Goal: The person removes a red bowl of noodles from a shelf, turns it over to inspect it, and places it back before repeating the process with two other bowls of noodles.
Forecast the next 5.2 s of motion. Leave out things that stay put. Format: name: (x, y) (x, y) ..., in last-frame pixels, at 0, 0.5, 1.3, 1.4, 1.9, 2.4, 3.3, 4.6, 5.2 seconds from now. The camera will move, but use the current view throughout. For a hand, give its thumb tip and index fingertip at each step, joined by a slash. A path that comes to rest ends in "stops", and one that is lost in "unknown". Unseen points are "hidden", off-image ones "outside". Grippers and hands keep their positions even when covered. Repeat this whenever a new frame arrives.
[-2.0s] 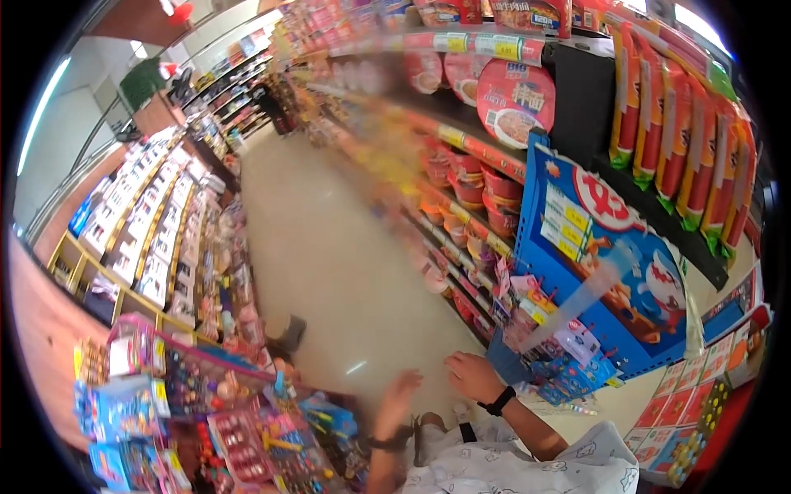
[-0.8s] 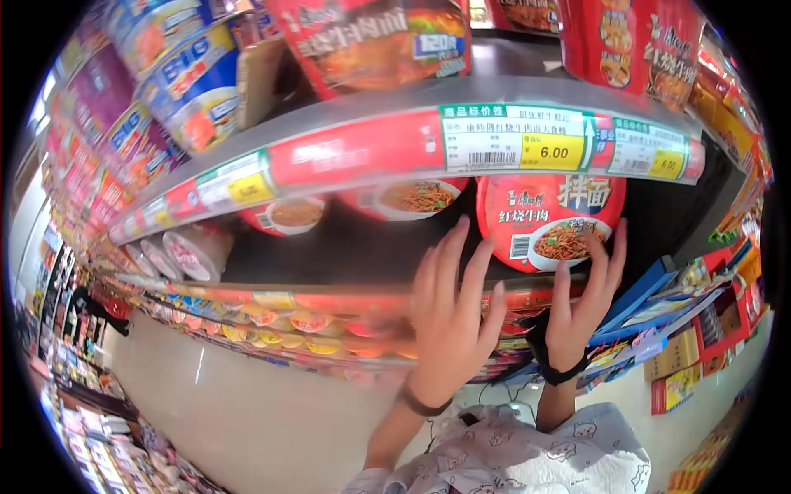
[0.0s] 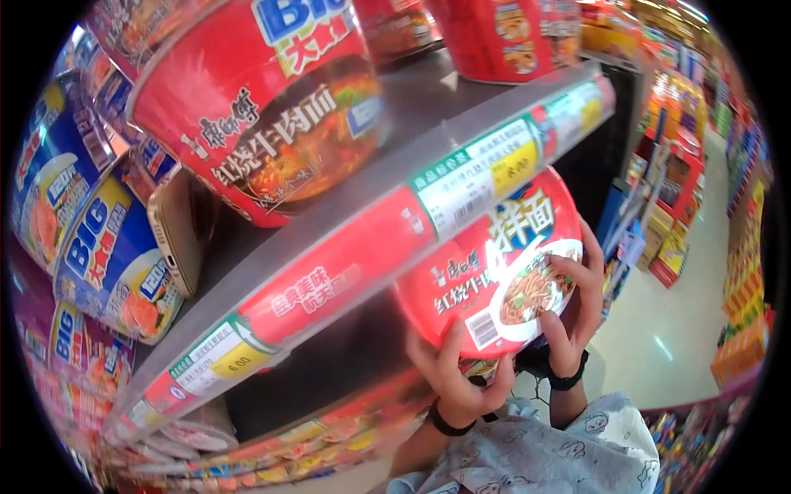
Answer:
red noodle bowl: (491, 263) (538, 406) (699, 364) (712, 363) (746, 296) (734, 226) (717, 161) (690, 126) (691, 127)
left hand: (508, 353)/(454, 316) (487, 448)/(460, 406) (652, 408)/(660, 354) (670, 396)/(684, 352) (720, 313)/(731, 284) (722, 248)/(719, 226) (711, 171)/(709, 161) (686, 131)/(678, 122) (687, 144)/(684, 143)
right hand: (544, 313)/(554, 258) (549, 470)/(591, 440) (701, 405)/(717, 385) (714, 399)/(726, 382) (747, 326)/(752, 318) (739, 246)/(742, 239) (721, 176)/(724, 170) (697, 142)/(697, 131) (698, 147)/(697, 137)

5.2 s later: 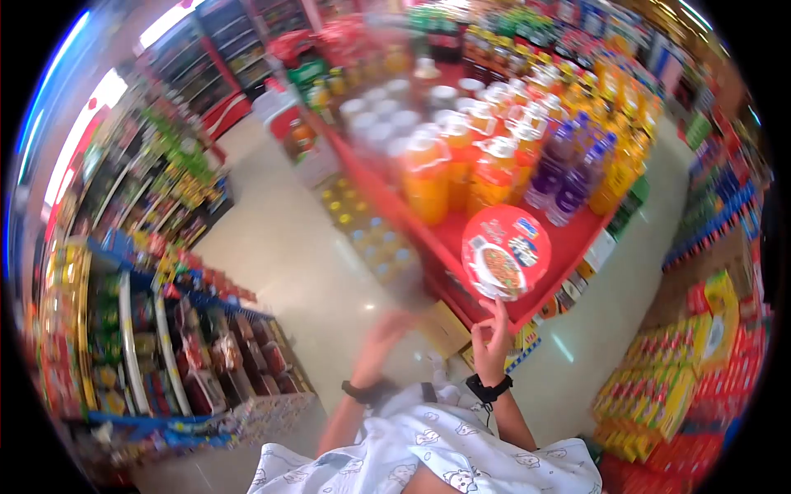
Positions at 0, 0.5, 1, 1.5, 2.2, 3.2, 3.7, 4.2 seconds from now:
left hand: (404, 330)/(410, 316) (297, 432)/(295, 421) outside outside outside (123, 467)/(121, 463) (88, 441)/(85, 438) (84, 432)/(82, 427)
right hand: (476, 326)/(498, 297) (323, 392)/(316, 392) outside outside (166, 493)/(166, 492) (112, 454)/(110, 450) (95, 443)/(90, 440) (86, 430)/(82, 425)

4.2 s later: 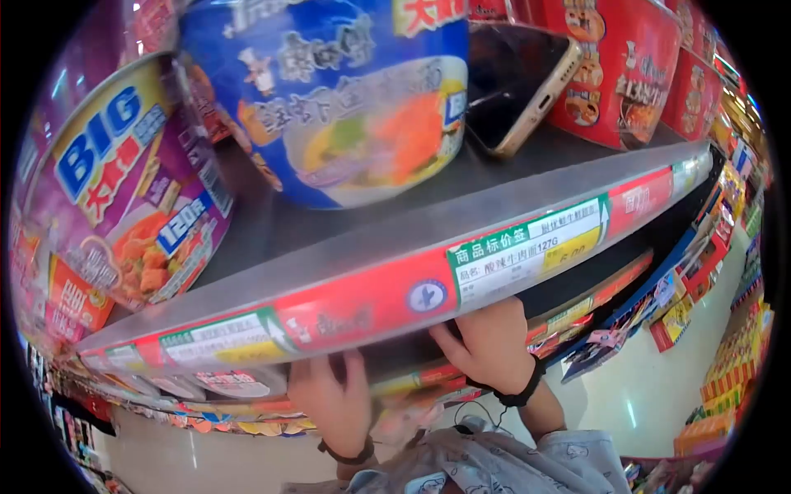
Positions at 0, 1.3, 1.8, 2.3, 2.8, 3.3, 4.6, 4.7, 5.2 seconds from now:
red noodle bowl: hidden (369, 307) (422, 344) (652, 357) (725, 367) (747, 316) (742, 251) (739, 241) (727, 217)
left hand: (343, 342)/(322, 322) (364, 347)/(337, 312) (373, 394)/(354, 393) (583, 455)/(585, 420) (708, 383)/(717, 377) (733, 329)/(741, 318) (740, 256)/(743, 251) (736, 248)/(739, 242) (727, 220)/(727, 215)
right hand: (440, 317)/(438, 289) (441, 339)/(426, 320) (486, 406)/(496, 380) (658, 408)/(677, 395) (711, 408)/(727, 402) (747, 348)/(753, 343) (749, 262)/(748, 262) (747, 251)/(746, 250) (735, 223)/(734, 223)

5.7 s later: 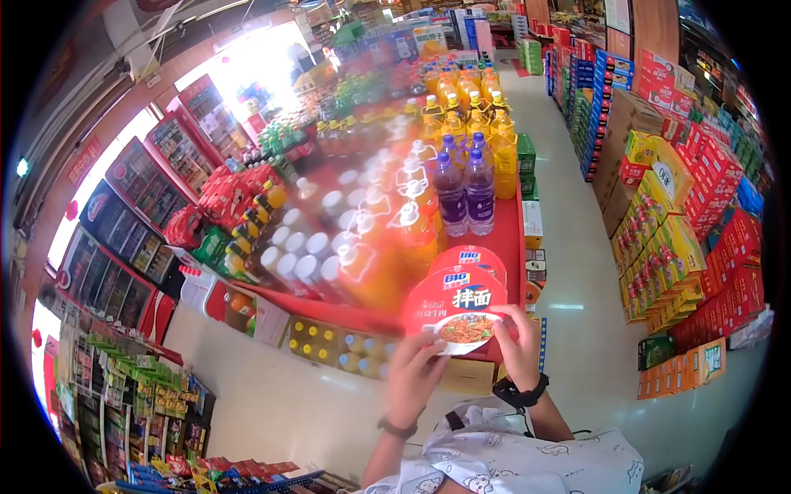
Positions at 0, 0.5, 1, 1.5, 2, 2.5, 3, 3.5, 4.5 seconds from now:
red noodle bowl: (456, 309) (463, 269) (470, 279) stops
left hand: (445, 358)/(441, 345) (461, 313)/(458, 298) (410, 404)/(402, 391) outside outside unknown
right hand: (496, 322)/(494, 312) (494, 286)/(495, 271) (461, 307)/(455, 305) outside unknown

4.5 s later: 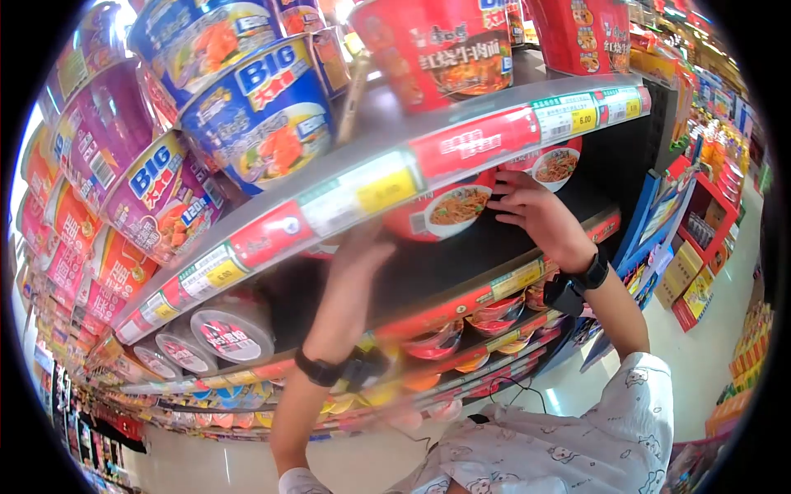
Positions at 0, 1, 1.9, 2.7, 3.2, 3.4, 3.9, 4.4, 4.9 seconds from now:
red noodle bowl: (442, 205) (572, 389) (697, 382) (749, 295) (760, 252) (762, 242) (755, 215) (744, 165) (734, 161)
left hand: (381, 243)/(383, 207) (507, 414)/(519, 396) (673, 384)/(686, 363) (740, 285)/(742, 274) (752, 245)/(754, 234) (756, 235)/(757, 226) (749, 210)/(748, 202) (740, 162)/(736, 153) (734, 162)/(731, 156)
right hand: (513, 197)/(498, 177) (605, 409)/(616, 381) (708, 404)/(712, 395) (760, 313)/(759, 313) unknown

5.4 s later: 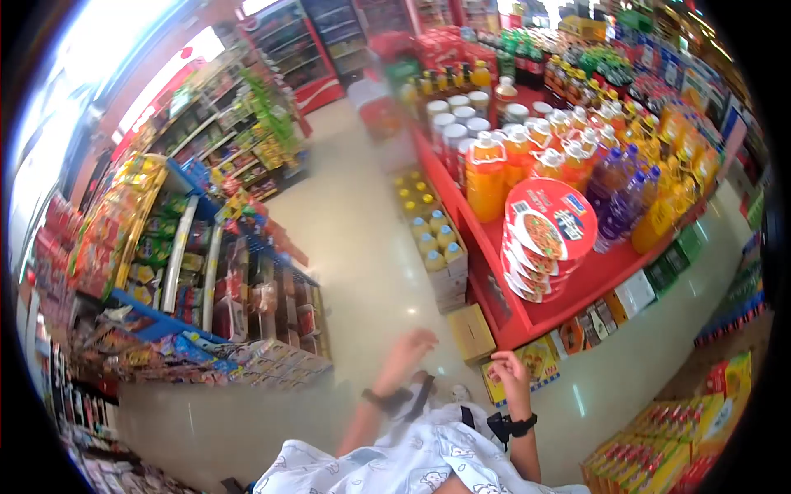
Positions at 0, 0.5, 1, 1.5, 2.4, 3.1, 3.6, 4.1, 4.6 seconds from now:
red noodle bowl: (98, 292) (98, 292) (98, 292) (98, 292) (98, 292) (98, 292) (98, 292) (98, 293) (86, 320)
left hand: (426, 345)/(432, 337) (378, 407)/(373, 390) (268, 468)/(261, 459) (232, 475)/(235, 471) (174, 430)/(176, 426) (124, 381)/(126, 376) (100, 337)/(101, 330) (97, 307)/(99, 300) (89, 330)/(87, 325)
right hand: (493, 363)/(491, 357) (404, 348)/(401, 344) (251, 425)/(249, 421) (209, 444)/(207, 439) (154, 396)/(152, 394) (106, 341)/(106, 338) (97, 302)/(98, 296) (105, 288)/(108, 280) (92, 320)/(92, 315)

